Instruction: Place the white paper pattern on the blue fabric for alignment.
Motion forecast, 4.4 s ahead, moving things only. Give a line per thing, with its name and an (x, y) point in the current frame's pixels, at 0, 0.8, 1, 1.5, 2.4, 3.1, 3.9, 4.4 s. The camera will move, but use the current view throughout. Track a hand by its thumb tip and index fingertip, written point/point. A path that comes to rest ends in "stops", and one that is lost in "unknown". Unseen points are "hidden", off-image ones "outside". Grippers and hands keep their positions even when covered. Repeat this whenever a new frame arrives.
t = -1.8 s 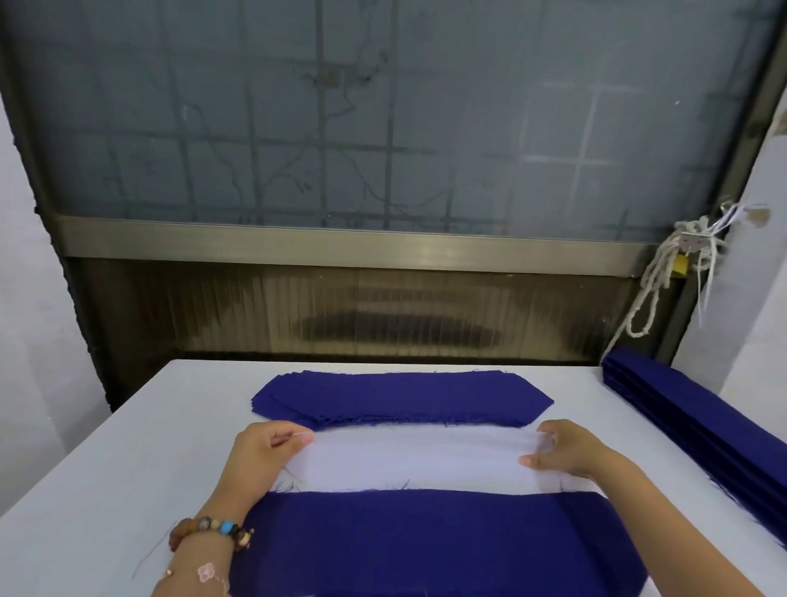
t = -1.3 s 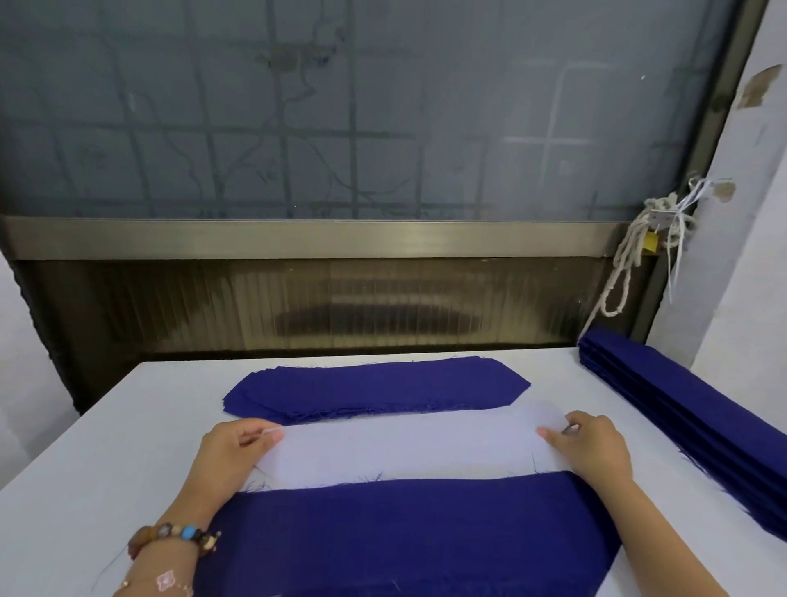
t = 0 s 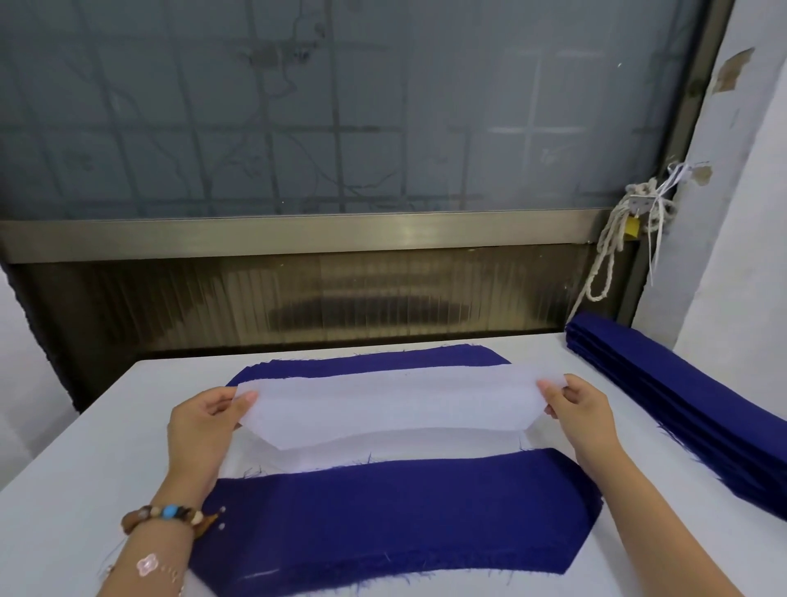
white paper pattern: (396, 401) (395, 502) (402, 504) (397, 505) (396, 501) (396, 504) (389, 501) (389, 501)
left hand: (252, 391)/(247, 388) (225, 494)/(225, 504) (222, 494)/(224, 497) (216, 489)/(217, 478) (204, 508)/(220, 487) (215, 507)/(236, 499) (268, 425)/(275, 426) (294, 428)/(287, 417)
right hand: (540, 378)/(562, 372) (565, 464)/(577, 478) (570, 457)/(576, 472) (560, 468)/(580, 490) (566, 467)/(573, 464) (549, 468)/(545, 476) (478, 414)/(479, 414) (433, 420)/(428, 408)

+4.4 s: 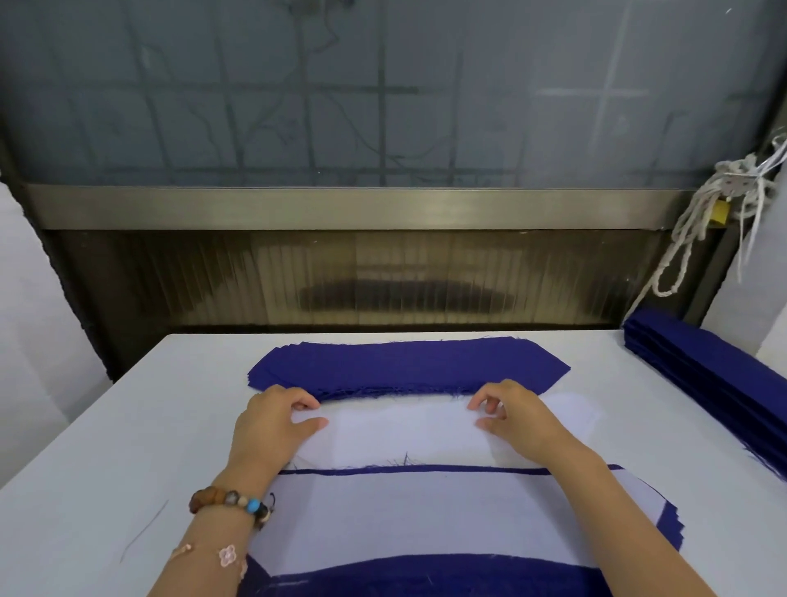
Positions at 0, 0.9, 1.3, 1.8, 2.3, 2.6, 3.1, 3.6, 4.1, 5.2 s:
white paper pattern: (430, 431) (427, 430) (429, 422) (430, 427) (431, 426) (434, 425) (433, 427) (439, 396) (438, 401) (440, 488)
left hand: (324, 417)/(318, 404) (310, 406)/(306, 411) (307, 390)/(320, 376) (310, 409)/(316, 408) (308, 409)/(312, 408) (306, 410)/(311, 406) (311, 411)/(314, 391) (293, 379)/(292, 377) (279, 383)/(273, 382) (259, 478)/(269, 457)
right hand: (475, 419)/(470, 406) (477, 418)/(469, 395) (479, 417)/(471, 389) (477, 419)/(483, 400) (547, 406)/(549, 397) (576, 406)/(582, 402) (560, 390)/(583, 383) (579, 363)/(595, 378) (595, 374)/(606, 388) (619, 461)/(630, 463)

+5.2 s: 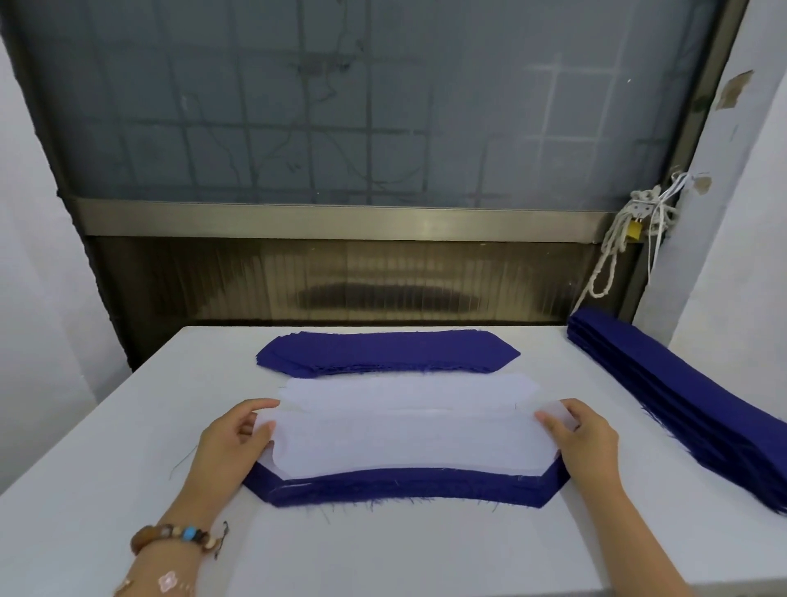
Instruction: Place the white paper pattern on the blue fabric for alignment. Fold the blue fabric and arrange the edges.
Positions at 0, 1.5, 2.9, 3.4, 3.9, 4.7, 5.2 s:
white paper pattern: (411, 439) (408, 444) (396, 459) stops
left hand: (271, 425)/(279, 408) (257, 429)/(265, 415) (273, 397)/(285, 402) (307, 348)/(312, 347) (312, 350)/(297, 337) (293, 335)/(290, 344) (290, 329)/(296, 327)
right hand: (541, 412)/(548, 412) (546, 421)/(549, 410) (497, 403)/(492, 407) (383, 346)/(377, 342) (360, 357)/(366, 350) stops

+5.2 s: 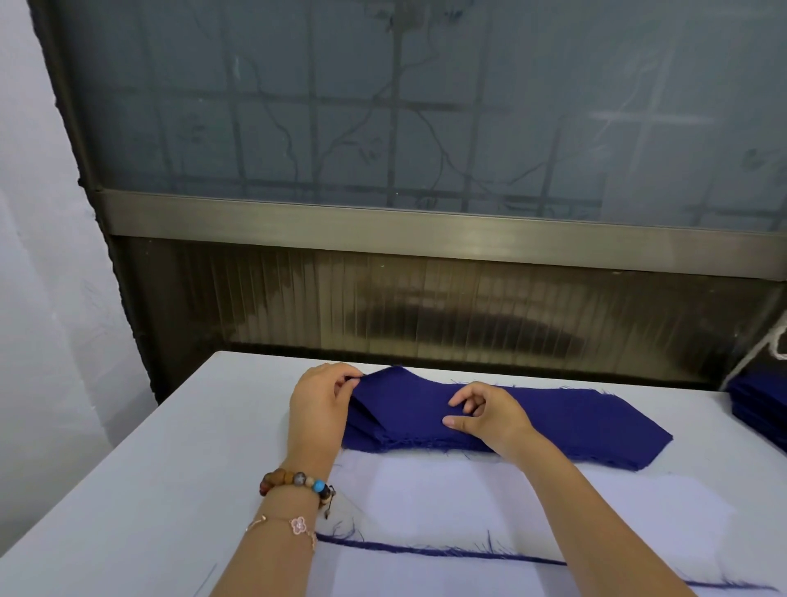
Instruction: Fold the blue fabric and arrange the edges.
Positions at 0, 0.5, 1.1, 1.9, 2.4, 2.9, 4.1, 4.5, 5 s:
blue fabric piece: (502, 418) (498, 415) (492, 414) (496, 417) (506, 398) (533, 484) outside outside outside
left hand: (348, 376)/(357, 371) (346, 387)/(351, 389) (344, 389)/(363, 381) (351, 388)/(350, 385) (339, 353)/(337, 348) (317, 449)/(314, 446) (288, 575)/(281, 548) (282, 576)/(274, 562) (287, 574)/(278, 557)
right hand: (441, 419)/(450, 405) (436, 408)/(439, 372) (577, 406)/(588, 397) (638, 409)/(647, 425) (682, 418)/(675, 428) (770, 493)/(768, 511) outside outside outside

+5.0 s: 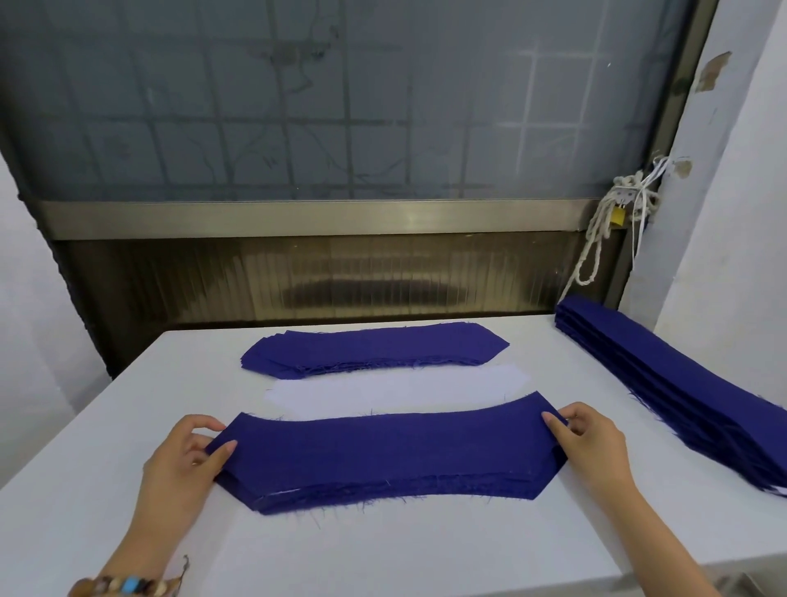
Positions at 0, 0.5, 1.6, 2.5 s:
left hand: (232, 443)/(224, 430) (232, 442)/(224, 427) (291, 462)/(263, 421) (208, 457)/(218, 457)
right hand: (546, 415)/(554, 429) (548, 422)/(555, 429) (522, 438)/(509, 433) (597, 429)/(578, 418)

